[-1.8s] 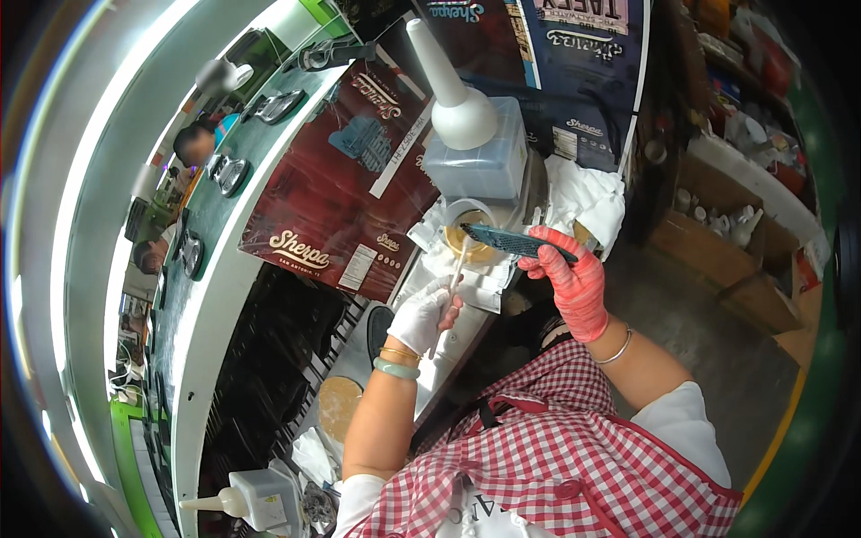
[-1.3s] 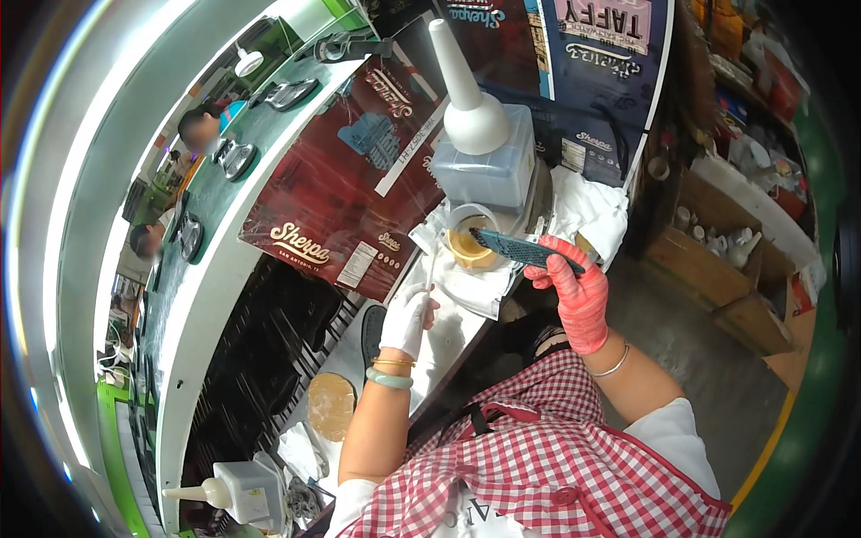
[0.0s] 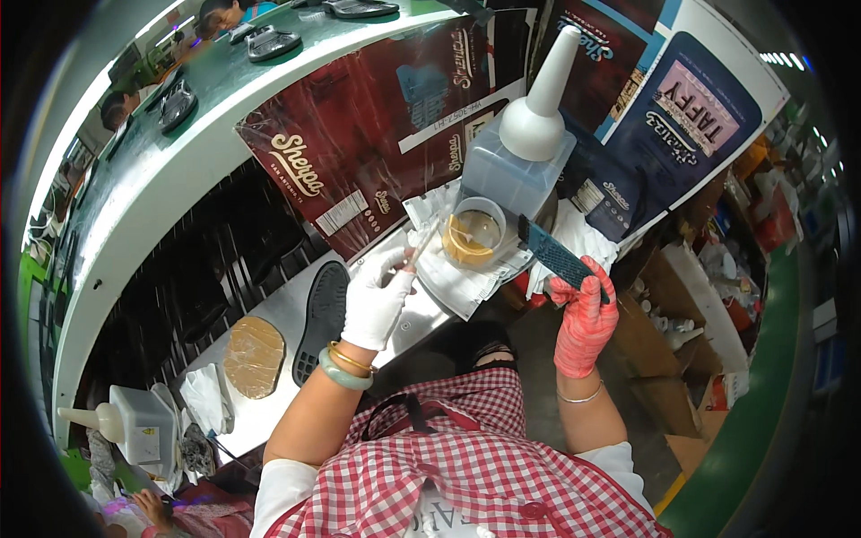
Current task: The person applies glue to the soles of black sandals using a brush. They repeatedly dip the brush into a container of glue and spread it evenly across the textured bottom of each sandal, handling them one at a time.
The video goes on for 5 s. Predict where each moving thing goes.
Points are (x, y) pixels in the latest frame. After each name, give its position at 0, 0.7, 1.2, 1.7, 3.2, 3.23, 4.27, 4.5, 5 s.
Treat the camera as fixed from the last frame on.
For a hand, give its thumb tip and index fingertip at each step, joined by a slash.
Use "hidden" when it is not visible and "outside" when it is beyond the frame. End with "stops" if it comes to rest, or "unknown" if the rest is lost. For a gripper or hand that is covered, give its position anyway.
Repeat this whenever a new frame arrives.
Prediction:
teal glue brush: (557, 257) (480, 266) (437, 269) (470, 236) (342, 334) (337, 334) (325, 396) (320, 402) (299, 412)
thin pale stick: (421, 247) (226, 367) (238, 373) (234, 387) stops
black sandal sole: (321, 323) (321, 323) (321, 323) (328, 318) (312, 338) (310, 338) (304, 332) (322, 343) (349, 401)
left hand: (410, 269)/(408, 254) (231, 382)/(225, 373) (239, 384)/(231, 376) (343, 372)/(303, 340) (255, 364)/(317, 338) (253, 365)/(315, 337) (251, 355)/(301, 321) (263, 352)/(318, 324) (283, 347)/(359, 357)
right hand: (593, 280)/(585, 261) (523, 280)/(514, 260) (476, 278)/(472, 258) (509, 233)/(504, 219) (365, 302)/(356, 302) (357, 305)/(349, 304) (332, 381)/(327, 376) (327, 386)/(324, 382) (284, 388)/(300, 392)

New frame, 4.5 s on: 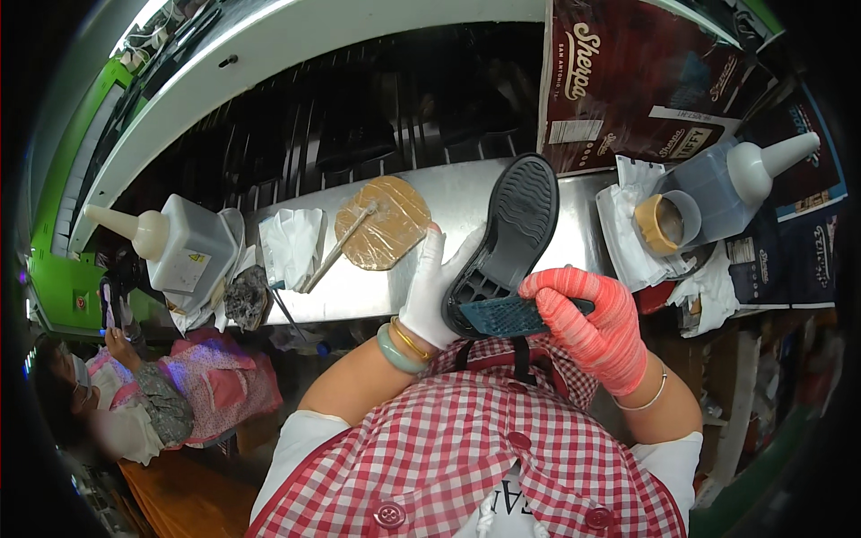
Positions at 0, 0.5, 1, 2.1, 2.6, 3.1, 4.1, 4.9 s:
teal glue brush: (514, 315) (494, 319) (494, 328) (685, 234) (625, 241) (541, 248) (553, 251) (499, 301)
black sandal sole: (506, 246) (502, 320) (499, 331) (474, 270) (485, 230) (493, 213) (499, 225) (494, 240)
left hand: (428, 225)/(509, 224) (459, 230)/(532, 279) (472, 235)/(526, 300) (416, 279)/(465, 287) (432, 253)/(488, 248) (450, 267)/(500, 238) (453, 283)/(507, 257) (426, 250)/(485, 247)
right hand: (541, 301)/(528, 294) (505, 285)/(498, 294) (499, 311)/(490, 310) (699, 227)/(693, 225) (679, 230)/(658, 228) (582, 238)/(560, 227) (590, 235)/(568, 233) (524, 283)/(509, 280)

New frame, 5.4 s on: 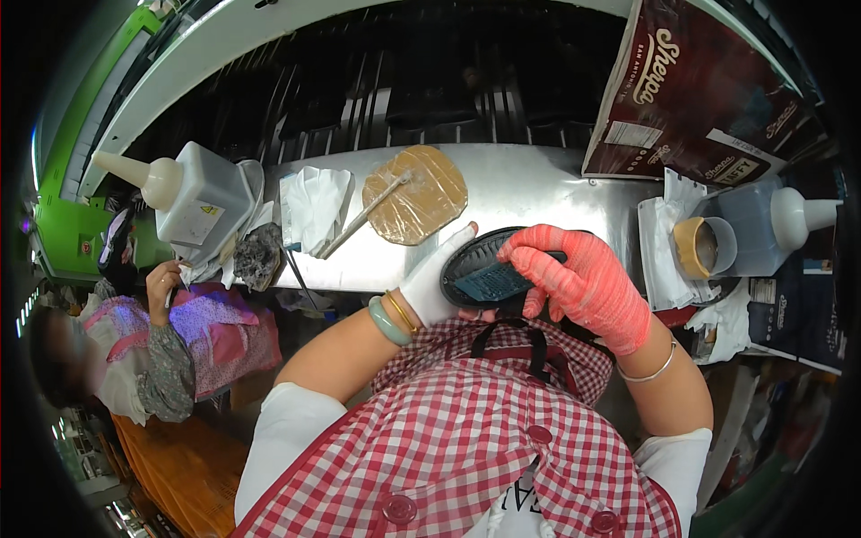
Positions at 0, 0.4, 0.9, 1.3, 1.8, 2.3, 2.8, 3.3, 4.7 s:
teal glue brush: (498, 278) (482, 258) (514, 255) (550, 258) (525, 263) (565, 287) (742, 294) (707, 279) (734, 268)
black sandal sole: (498, 266) (470, 263) (467, 258) (470, 260) (484, 269) (498, 256) (519, 38) outside outside
left hand: (466, 224)/(507, 259) (445, 236)/(466, 242) (434, 259)/(451, 218) (437, 200)/(458, 214) (474, 218)/(498, 244) (458, 220)/(488, 254) (399, 9)/(521, 19) outside (479, 263)/(500, 269)
right hand: (520, 254)/(506, 260) (496, 233)/(487, 243) (524, 233)/(514, 238) (561, 236)/(549, 241) (565, 306)/(556, 276) (592, 334)/(591, 306) (733, 364)/(750, 331) (708, 321)/(720, 299) (756, 269)/(747, 263)

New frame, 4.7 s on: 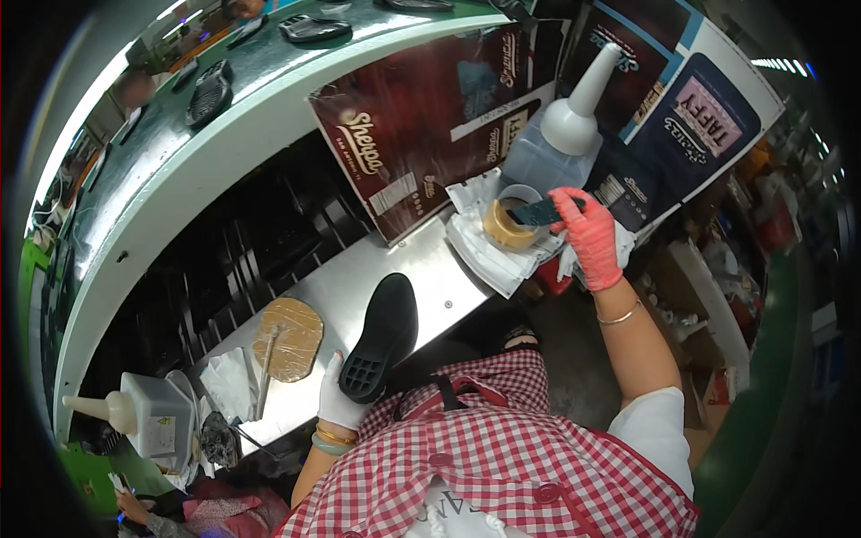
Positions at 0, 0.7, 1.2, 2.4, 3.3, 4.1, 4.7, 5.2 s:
teal glue brush: (541, 213) (535, 215) (426, 302) (380, 367) (355, 391) (447, 301) (532, 218) (431, 292)
black sandal sole: (381, 336) (394, 319) (368, 326) (350, 314) (394, 384) (353, 343) (357, 352) (346, 303)
left hand: (348, 361)/(371, 355) (370, 344)/(381, 313) (315, 350)/(366, 326) (303, 338)/(344, 303) (333, 332)/(402, 346) (310, 352)/(341, 335) (320, 376)/(360, 365) (314, 342)/(360, 315)
right hand: (557, 196)/(552, 197) (551, 198)/(544, 200) (457, 268)/(441, 270) (391, 346)/(383, 346) (342, 383)/(350, 382) (477, 273)/(467, 276) (544, 201)/(540, 203) (472, 248)/(454, 260)

